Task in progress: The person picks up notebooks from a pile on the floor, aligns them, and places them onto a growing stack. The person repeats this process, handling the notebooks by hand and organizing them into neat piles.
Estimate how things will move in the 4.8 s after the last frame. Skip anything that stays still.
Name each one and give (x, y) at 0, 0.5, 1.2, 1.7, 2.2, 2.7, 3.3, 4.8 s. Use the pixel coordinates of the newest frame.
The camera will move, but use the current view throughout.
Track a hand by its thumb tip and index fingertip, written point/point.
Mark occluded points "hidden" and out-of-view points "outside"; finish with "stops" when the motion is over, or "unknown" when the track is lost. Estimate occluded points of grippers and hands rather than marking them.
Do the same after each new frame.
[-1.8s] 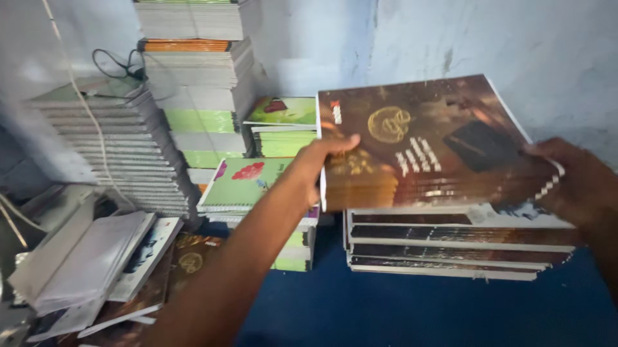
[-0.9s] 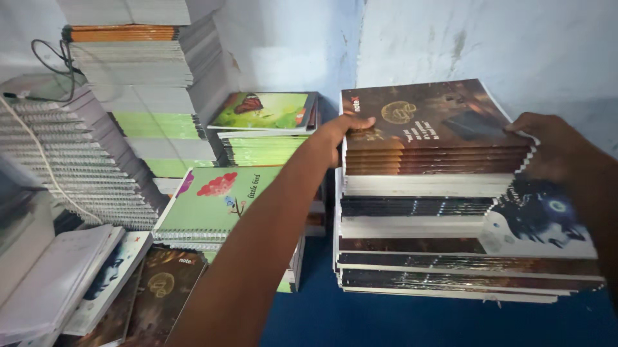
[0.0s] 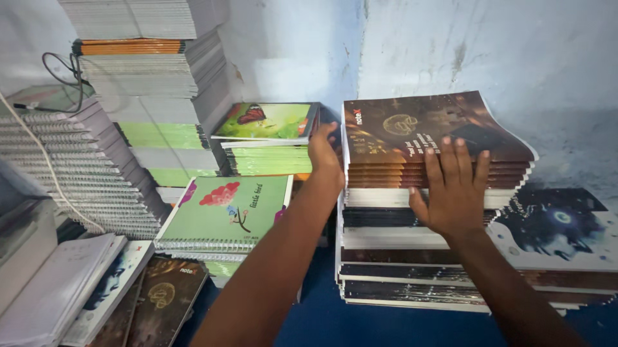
bundle of brown notebooks: (433, 138) (432, 135) (405, 134) stops
brown notebook: (118, 318) (118, 318) (118, 318) (118, 318) (118, 318) (118, 318) (114, 328) outside
left hand: (332, 122)/(330, 127) (383, 215)/(385, 163) (323, 252)/(329, 218) (219, 333)/(223, 311) outside/(171, 342) outside outside outside
right hand: (412, 187)/(431, 150) (414, 188)/(433, 150) (391, 238)/(397, 202) (320, 307)/(325, 287) outside/(296, 335) outside outside outside

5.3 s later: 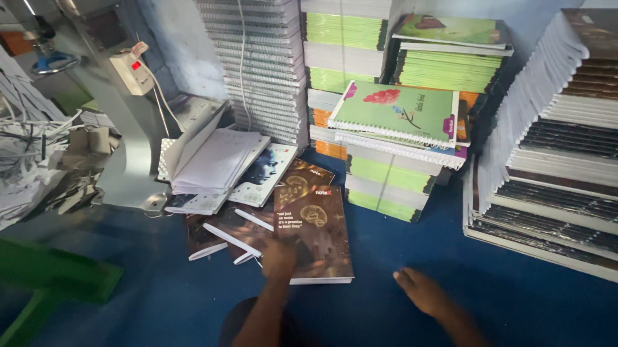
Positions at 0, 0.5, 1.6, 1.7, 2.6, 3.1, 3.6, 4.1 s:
brown notebook: (312, 231) (329, 230) (354, 205) (354, 206) (356, 207) (355, 210) (349, 204) (352, 202)
brown notebook: (307, 175) (307, 175) (294, 202) (293, 205) (296, 225) (313, 220) (333, 199) (337, 203)
brown notebook: (239, 229) (239, 229) (239, 229) (239, 229) (239, 229) (239, 229) (239, 229) (255, 198)
left hand: (299, 240)/(271, 238) (317, 229)/(310, 227) (296, 237)/(294, 221) (304, 240)/(302, 227) (270, 237)/(242, 223) (309, 238)/(298, 219) (350, 226)/(339, 212) (293, 229)/(292, 213)
right hand: (390, 271)/(398, 265) (350, 241)/(362, 226) (368, 221)/(376, 213) (367, 224)/(376, 213) (367, 226)/(378, 207) (369, 227)/(370, 195) (348, 214)/(356, 194) (344, 216)/(364, 205)

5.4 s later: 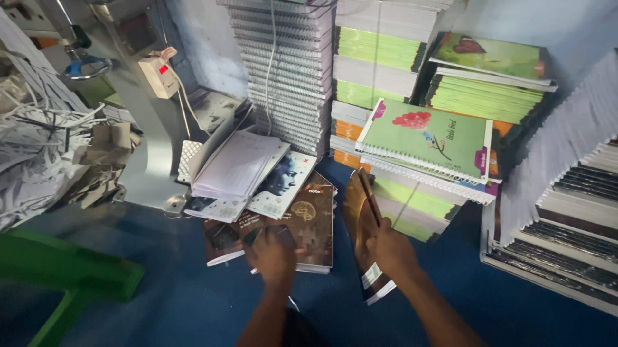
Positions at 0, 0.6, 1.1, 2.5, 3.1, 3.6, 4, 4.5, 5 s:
brown notebook: (362, 234) (363, 230) (364, 227) (369, 220) stops
brown notebook: (297, 227) (320, 241) (347, 233) (360, 223) (361, 230) (361, 229) (361, 230) (363, 227) (366, 218)
blue and white face-cover notebook: (282, 183) (282, 183) (282, 183) (281, 187) (304, 220) (307, 222) (315, 229) (336, 232) (349, 228)
left hand: (295, 248)/(271, 232) (312, 267)/(295, 246) (355, 266)/(332, 232) (303, 239)/(281, 218) (341, 287)/(326, 277) (279, 240)/(254, 232) (297, 250)/(285, 238) (332, 265)/(322, 248) (375, 274)/(362, 258)
right hand: (369, 239)/(384, 229) (369, 240)/(386, 223) (372, 235)/(384, 230) (365, 233)/(385, 232) (366, 230)/(386, 229) (372, 229)/(386, 228) (372, 230)/(386, 229) (369, 229)/(385, 228) (357, 223)/(384, 231)

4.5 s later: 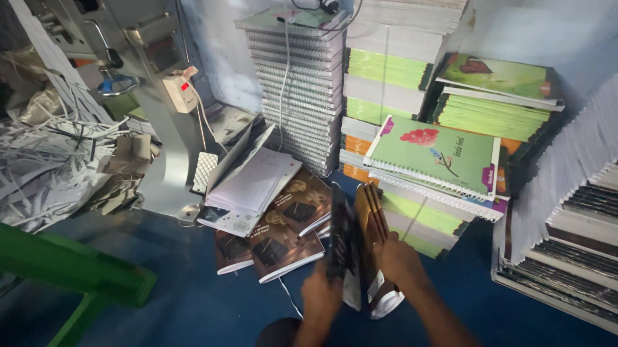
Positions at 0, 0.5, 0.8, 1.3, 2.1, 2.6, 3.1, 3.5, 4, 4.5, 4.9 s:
blue and white face-cover notebook: (343, 246) (357, 242) (358, 241) (363, 247) (362, 246) (363, 248) (364, 249) (366, 249) (367, 237) (365, 236) (371, 230)
brown notebook: (301, 200) (301, 200) (301, 200) (304, 197) (301, 199) (295, 222) (322, 245) (340, 243) (355, 242) stops
left hand: (338, 279)/(329, 262) (381, 289)/(368, 272) (379, 303)/(374, 274) (297, 218)/(287, 227) (286, 212)/(287, 223) (281, 232)/(279, 228) (309, 269)/(307, 251) (341, 267)/(330, 257) (375, 283)/(360, 262) (386, 282)/(356, 250) (374, 275)/(372, 263)
right hand: (376, 243)/(392, 243) (364, 237)/(392, 246) (366, 254)/(393, 244) (373, 250)/(394, 245) (373, 254)/(396, 248) (373, 251)/(393, 246) (374, 250)/(395, 243) (375, 248)/(397, 242) (366, 238)/(394, 244) (376, 231)/(393, 244) (366, 244)/(398, 246)

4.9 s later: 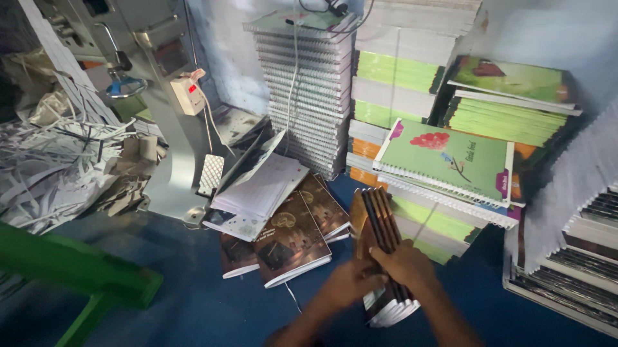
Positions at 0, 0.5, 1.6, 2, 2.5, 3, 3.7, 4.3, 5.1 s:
brown notebook: (396, 241) (396, 243) (396, 241) (397, 241) (399, 240) (395, 243) (382, 243) (379, 258) (446, 282)
blue and white face-cover notebook: (259, 185) (258, 182) (307, 233) (313, 232) (320, 245) (352, 243) (354, 246) (357, 252) hidden
left hand: (381, 283)/(378, 270) (271, 207)/(261, 186) (333, 288)/(330, 288) (296, 236)/(283, 214) (310, 258)/(292, 236) (361, 267)/(342, 234) (398, 242)/(339, 215) (378, 241)/(346, 213) (405, 274)/(408, 236)
right hand: (372, 250)/(404, 252) (373, 253)/(406, 256) (370, 245)/(404, 253) (375, 250)/(405, 251) (377, 250)/(405, 253) (374, 247)/(403, 249) (368, 266)/(369, 245) (392, 274)/(385, 268) (474, 284)/(474, 271)

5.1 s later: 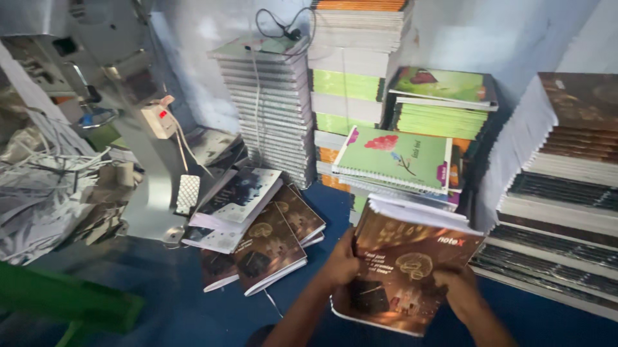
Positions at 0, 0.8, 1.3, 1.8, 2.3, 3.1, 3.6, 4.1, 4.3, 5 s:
brown notebook: (404, 270) (404, 288) (405, 289) (404, 291) (401, 292) (488, 266) (554, 258) outside outside outside
left hand: (366, 266)/(367, 232) (363, 280)/(365, 249) (363, 275)/(367, 255) (362, 269)/(365, 251) (358, 269)/(368, 244) (438, 204)/(447, 217) (413, 241)/(460, 258) (568, 122)/(572, 136) (598, 69)/(600, 89) (577, 89)/(555, 93)
right hand: (429, 270)/(429, 258) (425, 289)/(425, 260) (424, 286)/(427, 265) (424, 293)/(424, 271) (425, 307)/(423, 277) (528, 312)/(517, 288) (603, 305)/(590, 287) outside outside outside

